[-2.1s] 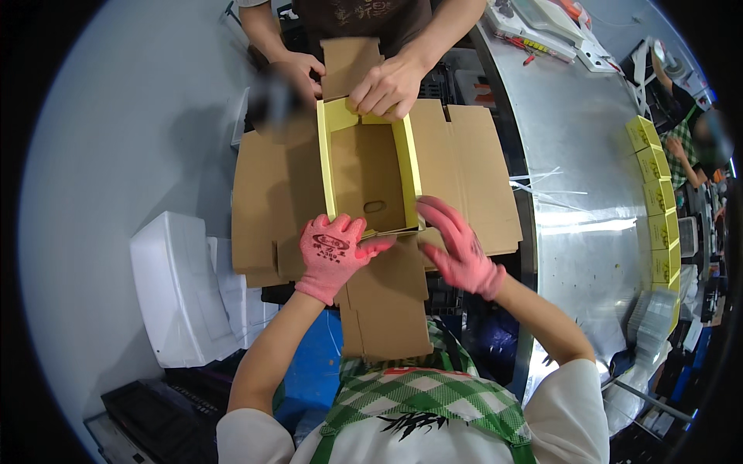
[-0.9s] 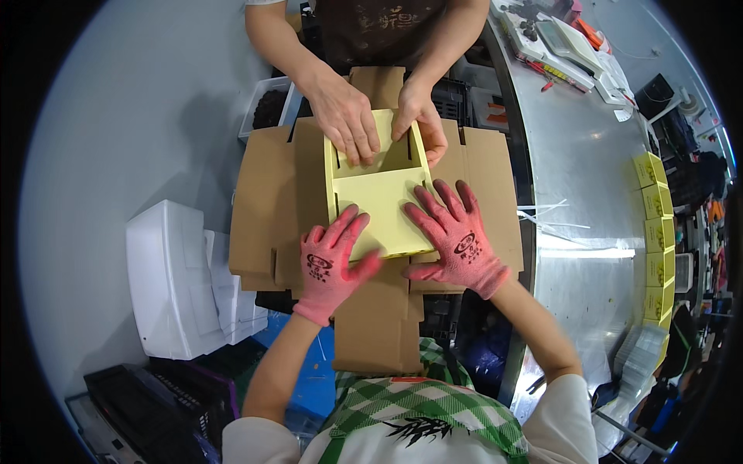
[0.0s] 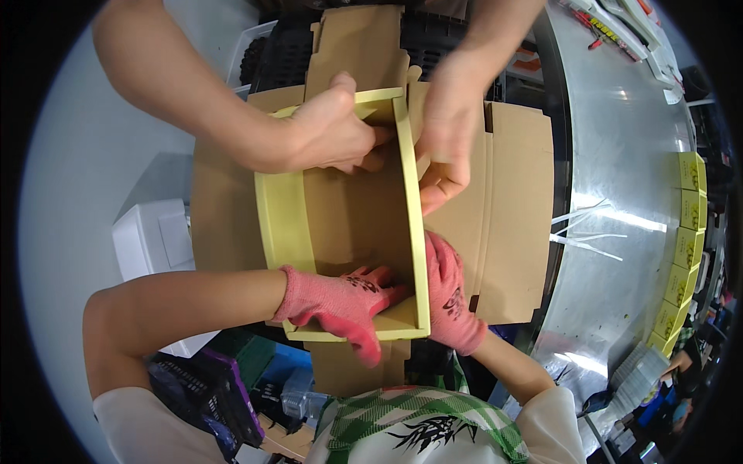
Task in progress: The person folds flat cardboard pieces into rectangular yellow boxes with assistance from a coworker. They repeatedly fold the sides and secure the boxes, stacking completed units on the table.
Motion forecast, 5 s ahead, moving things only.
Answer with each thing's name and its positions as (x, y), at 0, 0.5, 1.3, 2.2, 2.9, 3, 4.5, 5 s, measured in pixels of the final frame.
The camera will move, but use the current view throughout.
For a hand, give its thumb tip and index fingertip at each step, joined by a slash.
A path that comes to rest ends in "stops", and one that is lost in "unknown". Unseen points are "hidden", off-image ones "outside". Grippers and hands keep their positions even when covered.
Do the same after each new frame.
yellow cardboard box: (346, 218) (334, 219) (367, 209) (357, 207) (677, 155) stops
yellow cardboard box: hidden hidden hidden hidden (355, 220) (358, 213) (362, 193) (361, 210)
left hand: (375, 364)/(408, 297) (370, 359)/(413, 307) (308, 277)/(320, 239) (280, 269)/(300, 226) (257, 235)/(223, 214) (247, 232)/(207, 216) (270, 239)/(237, 214) (282, 374)/(315, 329)
right hand: (393, 294)/(416, 231) (393, 293)/(408, 223) (373, 348)/(361, 294) (356, 334)/(341, 296) (548, 231)/(559, 213) (544, 238)/(562, 222) (442, 264)/(472, 226) (446, 352)/(409, 342)

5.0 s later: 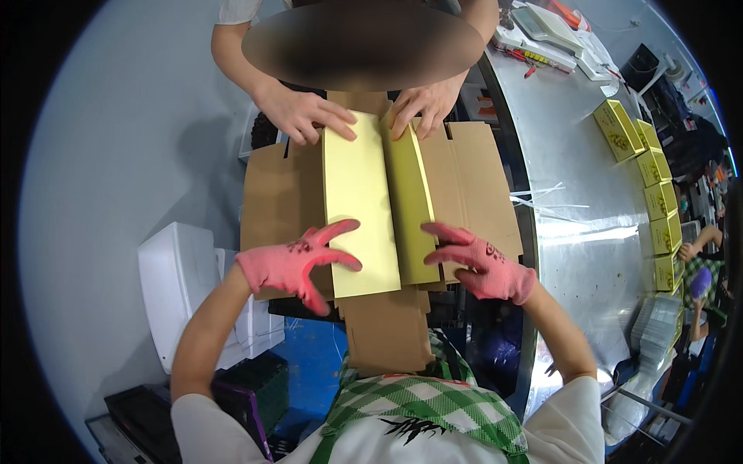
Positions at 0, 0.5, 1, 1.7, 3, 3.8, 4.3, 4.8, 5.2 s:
yellow cardboard box: (378, 206) (371, 194) (370, 185) (382, 180) (383, 182) (373, 197) (375, 207) (378, 198) (389, 207)
left hand: (326, 312)/(356, 267) (356, 246)/(348, 242) (386, 257)/(364, 246) (359, 243)/(356, 229) (417, 257)/(427, 248) (425, 250)/(420, 232) (426, 255)/(420, 232) (406, 272)/(389, 230) (333, 238)/(337, 223)
right hand: (456, 273)/(427, 256) (418, 275)/(423, 247) (412, 253)/(406, 229) (425, 225)/(430, 207) (426, 250)/(429, 199) (438, 257)/(427, 215) (457, 195)/(450, 182) (393, 245)/(388, 187) (397, 278)/(375, 258)

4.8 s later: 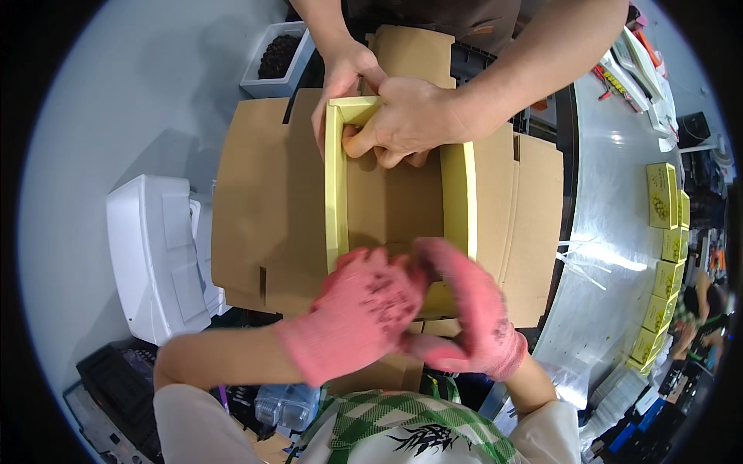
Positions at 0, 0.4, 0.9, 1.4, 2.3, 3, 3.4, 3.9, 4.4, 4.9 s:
yellow cardboard box: (398, 206) (399, 213) (421, 211) (422, 203) (651, 159) stops
yellow cardboard box: hidden hidden hidden hidden (390, 220) (390, 227) (388, 227) (389, 252) (401, 237) (413, 219)
left hand: (418, 342)/(409, 281) (329, 268)/(336, 231) (350, 264)/(347, 218) (365, 207)/(373, 176) (232, 229)/(212, 222) (304, 265)/(282, 232) (300, 255)/(263, 217) (311, 363)/(340, 308) (370, 300)/(372, 278) (387, 306)/(366, 288)
right hand: (418, 340)/(430, 242) (403, 336)/(377, 288) (409, 339)/(368, 297) (419, 315)/(397, 290) (527, 282)/(549, 270) (461, 289)/(508, 262) (477, 264)/(493, 242) (450, 315)/(438, 298) (423, 320)/(444, 304) (418, 320)/(437, 302)

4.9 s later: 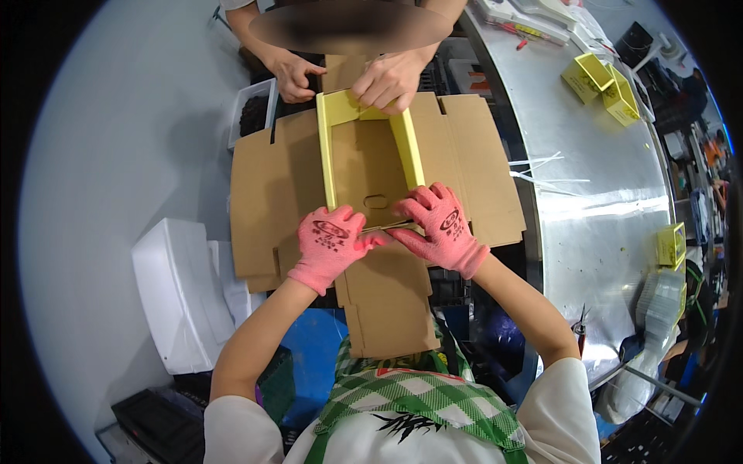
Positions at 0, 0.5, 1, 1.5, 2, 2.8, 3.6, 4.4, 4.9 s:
yellow cardboard box: (369, 162) (367, 161) (364, 171) (371, 168) (360, 184) (350, 199) (393, 181) (390, 179) (597, 125)
left hand: (377, 243)/(355, 230) (363, 238)/(345, 225) (342, 217)/(334, 189) (367, 237)/(355, 209) (400, 249)/(403, 227) (394, 248)/(419, 227) (318, 211)/(325, 191) (321, 212)/(336, 195) (274, 197)/(288, 175)
right hand: (400, 238)/(405, 214) (434, 318)/(405, 303) (400, 198)/(406, 167) (405, 226)/(390, 199) (404, 233)/(398, 202) (415, 233)/(411, 171) (392, 258)/(357, 236) (384, 242)/(358, 234) (482, 166)/(480, 154)

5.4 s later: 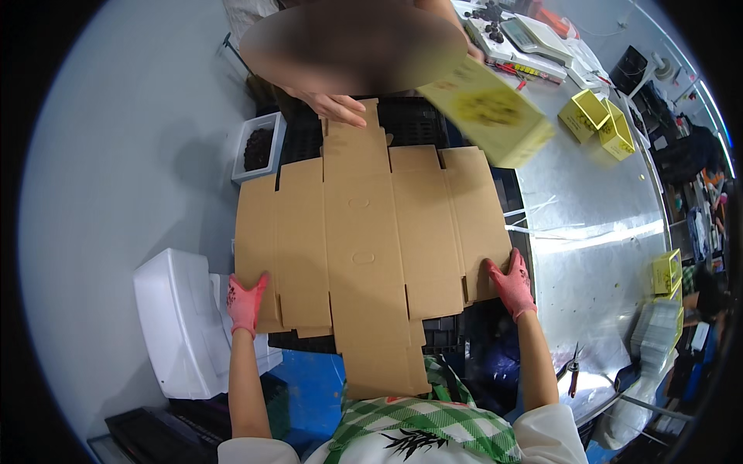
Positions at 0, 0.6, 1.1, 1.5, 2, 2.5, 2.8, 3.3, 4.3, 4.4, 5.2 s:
yellow cardboard box: (365, 238) (364, 248) (370, 242) (369, 242) (359, 239) (365, 239) (370, 206) (370, 212) (376, 209) (376, 209) (371, 225)
left hand: (263, 277)/(235, 274) (247, 273)/(225, 269) (337, 292)/(322, 269) (316, 282)/(286, 269) (347, 320)/(354, 278) (322, 314)/(333, 292) (382, 278)/(375, 247) (376, 285)/(355, 273) (371, 281)/(360, 244) (370, 281)/(361, 244) (397, 319)/(412, 280)
right hand: (489, 264)/(514, 249) (502, 258)/(519, 245) (426, 271)/(430, 251) (458, 266)/(472, 256) (406, 288)/(389, 252) (445, 297)/(436, 276) (398, 269)/(415, 259) (438, 340)/(413, 334) (420, 278)/(400, 225) (421, 276)/(399, 227) (419, 283)/(419, 236)

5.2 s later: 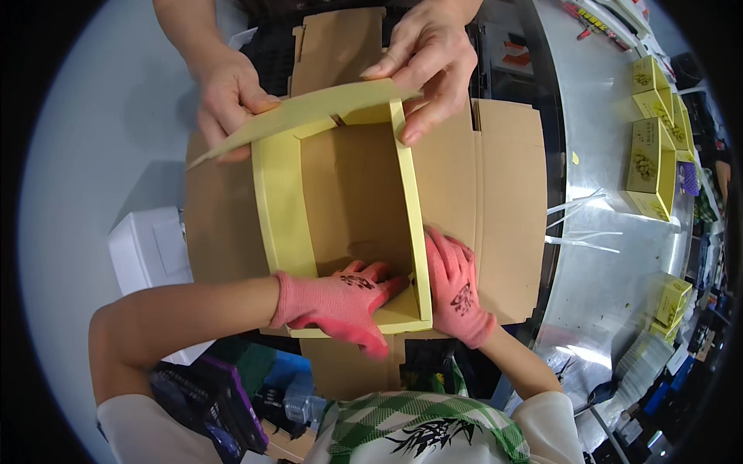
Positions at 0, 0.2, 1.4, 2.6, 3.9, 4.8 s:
yellow cardboard box: (345, 215) (343, 214) (332, 210) (314, 238) stops
yellow cardboard box: hidden hidden hidden hidden (343, 279) (345, 225)
left hand: (372, 348)/(401, 280) (367, 356)/(399, 282) (272, 270)/(284, 233) (231, 269)/(234, 229) (198, 261)/(185, 249) (275, 254)/(250, 237)
right hand: (410, 285)/(419, 230) (403, 281)/(414, 223) (348, 345)/(335, 278) (517, 252)/(546, 215) (509, 274)/(544, 250) (434, 267)/(491, 233)

